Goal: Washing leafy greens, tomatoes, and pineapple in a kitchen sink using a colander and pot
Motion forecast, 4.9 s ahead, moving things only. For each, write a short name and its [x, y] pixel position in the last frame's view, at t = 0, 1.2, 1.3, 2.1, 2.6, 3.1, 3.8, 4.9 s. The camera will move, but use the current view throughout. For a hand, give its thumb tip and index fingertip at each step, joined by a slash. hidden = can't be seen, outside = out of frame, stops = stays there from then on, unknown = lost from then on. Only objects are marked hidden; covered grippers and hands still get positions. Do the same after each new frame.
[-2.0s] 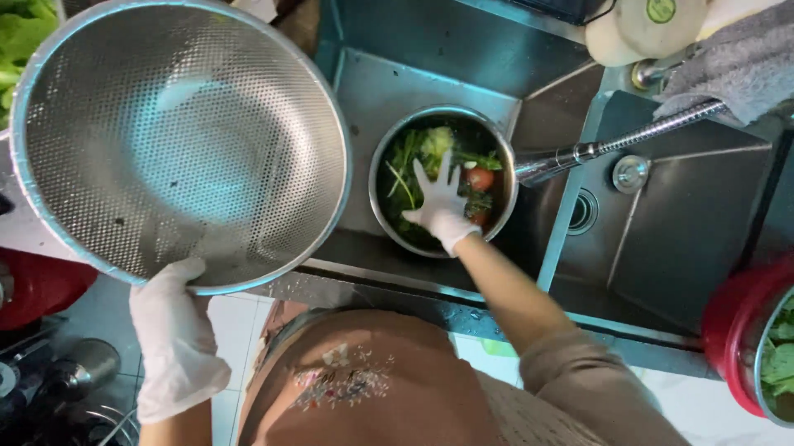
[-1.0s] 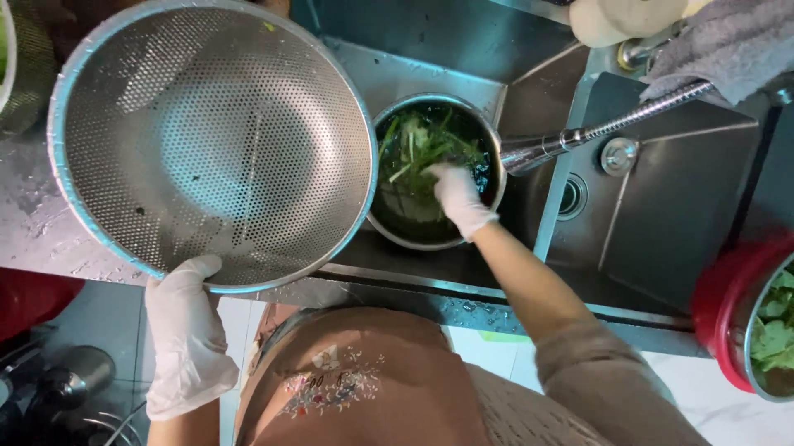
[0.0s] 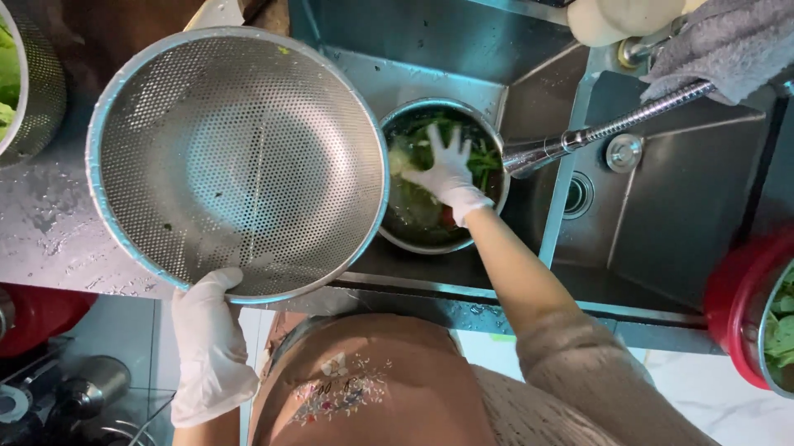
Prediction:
perforated steel colander: [237, 165] [245, 170] [243, 173] [250, 176] [250, 177] [247, 173] [253, 175] [258, 172]
bunch of green onions and herbs: [444, 161] [439, 172] [425, 188] [431, 188] [425, 174] [416, 188] [411, 176] [417, 194]
left hand: [234, 278]/[211, 269] [237, 283]/[214, 279] [236, 283]/[211, 265] [244, 285]/[221, 275] [243, 289]/[221, 271] [243, 287]/[220, 270] [247, 285]/[225, 270] [254, 274]/[215, 255]
right hand: [405, 171]/[435, 127] [423, 189]/[427, 193] [432, 171]/[456, 157] [464, 177]/[458, 167] [425, 197]/[425, 195] [391, 172]/[406, 125] [426, 221]/[395, 185] [434, 176]/[432, 169]

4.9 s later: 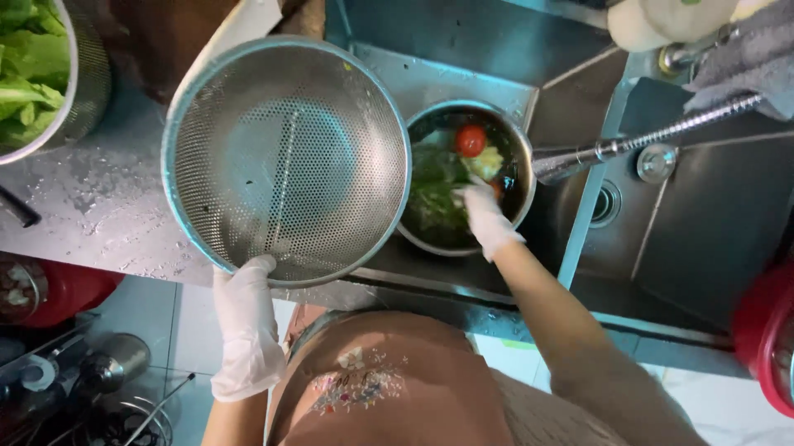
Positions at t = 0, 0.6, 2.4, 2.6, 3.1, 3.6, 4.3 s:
perforated steel colander: [287, 161] [354, 162] [279, 148] [273, 141] [273, 143] [334, 147] [275, 150]
bunch of green onions and herbs: [438, 192] [373, 160] [283, 165] [277, 159] [272, 158] [300, 154] [285, 168]
left hand: [277, 261]/[240, 241] [319, 244]/[282, 209] [268, 258]/[248, 248] [267, 255]/[241, 238] [272, 249]/[244, 228] [307, 237]/[262, 210] [267, 259]/[243, 227]
right hand: [456, 175]/[455, 168] [399, 201]/[395, 173] [467, 146]/[471, 139] [454, 153]/[463, 138] [422, 143]/[418, 148] [343, 171]/[358, 126] [432, 190]/[439, 175]

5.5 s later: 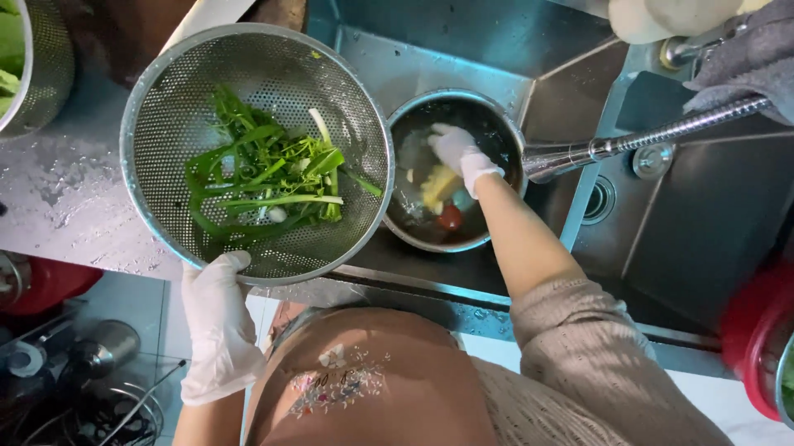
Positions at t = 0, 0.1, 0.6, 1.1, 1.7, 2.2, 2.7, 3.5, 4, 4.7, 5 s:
perforated steel colander: [257, 154] [258, 154] [262, 157] [259, 157] [278, 159] [162, 140] [139, 158] [136, 172] [152, 170] [168, 176] [178, 180]
bunch of green onions and herbs: [264, 171] [265, 170] [270, 171] [267, 175] [279, 176] [203, 155] [174, 159] [173, 182] [190, 183] [195, 185] [202, 188]
left hand: [244, 263]/[223, 229] [243, 265]/[223, 231] [247, 266]/[227, 234] [247, 266]/[226, 232] [268, 263]/[232, 230] [185, 272]/[156, 243] [173, 279]/[142, 252] [166, 296]/[136, 277] [182, 291]/[154, 274] [189, 298]/[160, 269] [190, 299]/[164, 268]
right hand: [437, 143]/[429, 135] [423, 167]/[405, 164] [414, 216]/[415, 224] [427, 167]/[430, 181] [382, 170]/[374, 171] [414, 113]/[406, 85] [327, 202]/[321, 203] [337, 209]/[332, 219] [464, 166]/[466, 160] [461, 123]/[463, 126] [436, 129]/[430, 119]

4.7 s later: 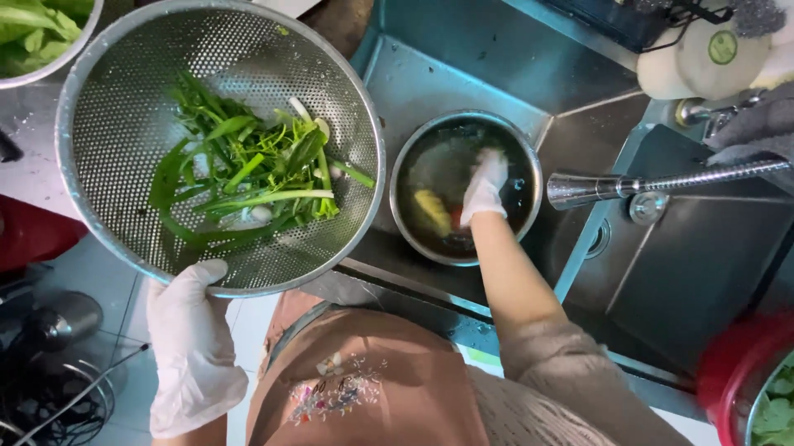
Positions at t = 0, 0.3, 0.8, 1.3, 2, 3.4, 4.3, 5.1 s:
perforated steel colander: [221, 147] [229, 152] [247, 151] [299, 160] [346, 160] [272, 162] [288, 163] [300, 159]
bunch of green onions and herbs: [244, 161] [250, 165] [264, 166] [300, 175] [346, 177] [292, 171] [302, 175] [312, 172]
left hand: [221, 272]/[194, 239] [221, 274]/[198, 239] [235, 271]/[215, 239] [280, 263]/[253, 224] [315, 251]/[283, 216] [257, 271]/[239, 245] [266, 272]/[245, 242] [274, 265]/[252, 241]
right hand: [484, 145]/[484, 148] [461, 147]/[454, 137] [418, 215]/[425, 216] [356, 168]/[354, 174] [436, 220]/[405, 159] [438, 189]/[454, 179] [434, 190]/[437, 195] [443, 203]/[454, 197]

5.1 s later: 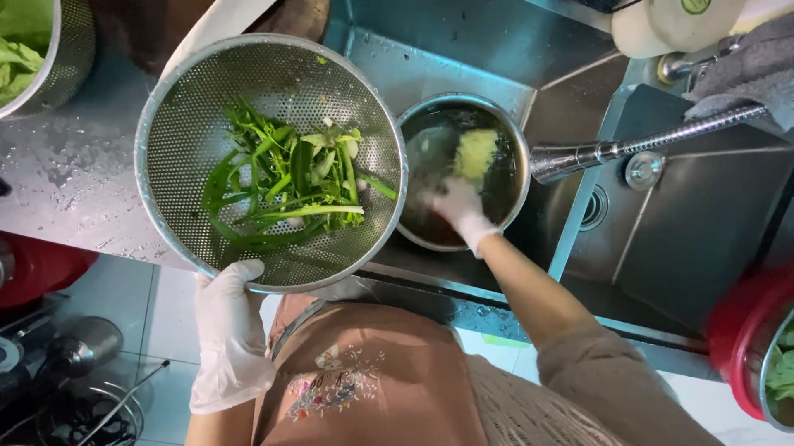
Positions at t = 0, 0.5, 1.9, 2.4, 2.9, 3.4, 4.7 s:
perforated steel colander: [270, 162] [264, 168] [264, 162] [265, 176] [280, 179] [264, 202] [261, 200]
bunch of green onions and herbs: [284, 173] [278, 177] [287, 177] [286, 190] [293, 195] [251, 210] [248, 209]
large red tomato: [413, 185] [406, 196] [236, 121] [244, 130] [251, 135] [267, 144] [261, 144]
small orange-red tomato: hidden hidden [282, 110] [288, 128] [313, 130] [314, 160] [311, 156]
peeled pineapple piece: [475, 154] [475, 154] [475, 154] [442, 189] hidden [286, 213] [282, 212]
left hand: [256, 270]/[233, 249] [260, 270]/[229, 245] [259, 271]/[239, 243] [253, 279]/[236, 259] [267, 277]/[241, 252] [240, 298]/[223, 271] [243, 292]/[227, 275]
right hand: [429, 191]/[441, 183] [427, 183]/[431, 176] [425, 158]/[433, 118] [429, 194]/[434, 186] [422, 170]/[421, 155] [438, 118]/[439, 109] [412, 203]/[406, 191]

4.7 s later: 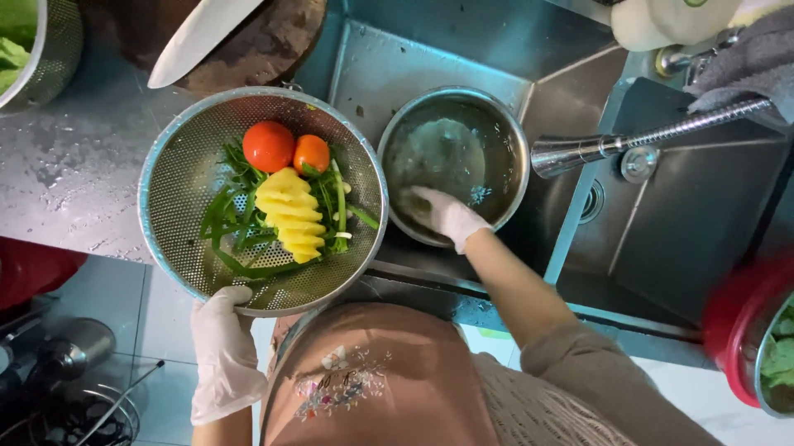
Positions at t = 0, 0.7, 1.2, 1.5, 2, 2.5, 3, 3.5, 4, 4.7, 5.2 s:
left hand: [247, 295]/[231, 278] [250, 297]/[234, 283] [250, 298]/[238, 287] [250, 295]/[237, 287] [247, 299]/[234, 288] [248, 299]/[232, 279] [250, 297]/[234, 282] [252, 295]/[237, 280] [255, 293]/[240, 279] [252, 296]/[242, 280] [266, 295]/[246, 279]
right hand: [414, 202]/[408, 189] [424, 133]/[403, 122] [398, 176]/[397, 176] [420, 168]/[428, 191] [349, 141]/[328, 126] [324, 207]/[315, 122] [337, 191]/[320, 140] [462, 120]/[450, 99] [451, 152]/[451, 151] [409, 209]/[404, 205] [330, 199]/[310, 175]

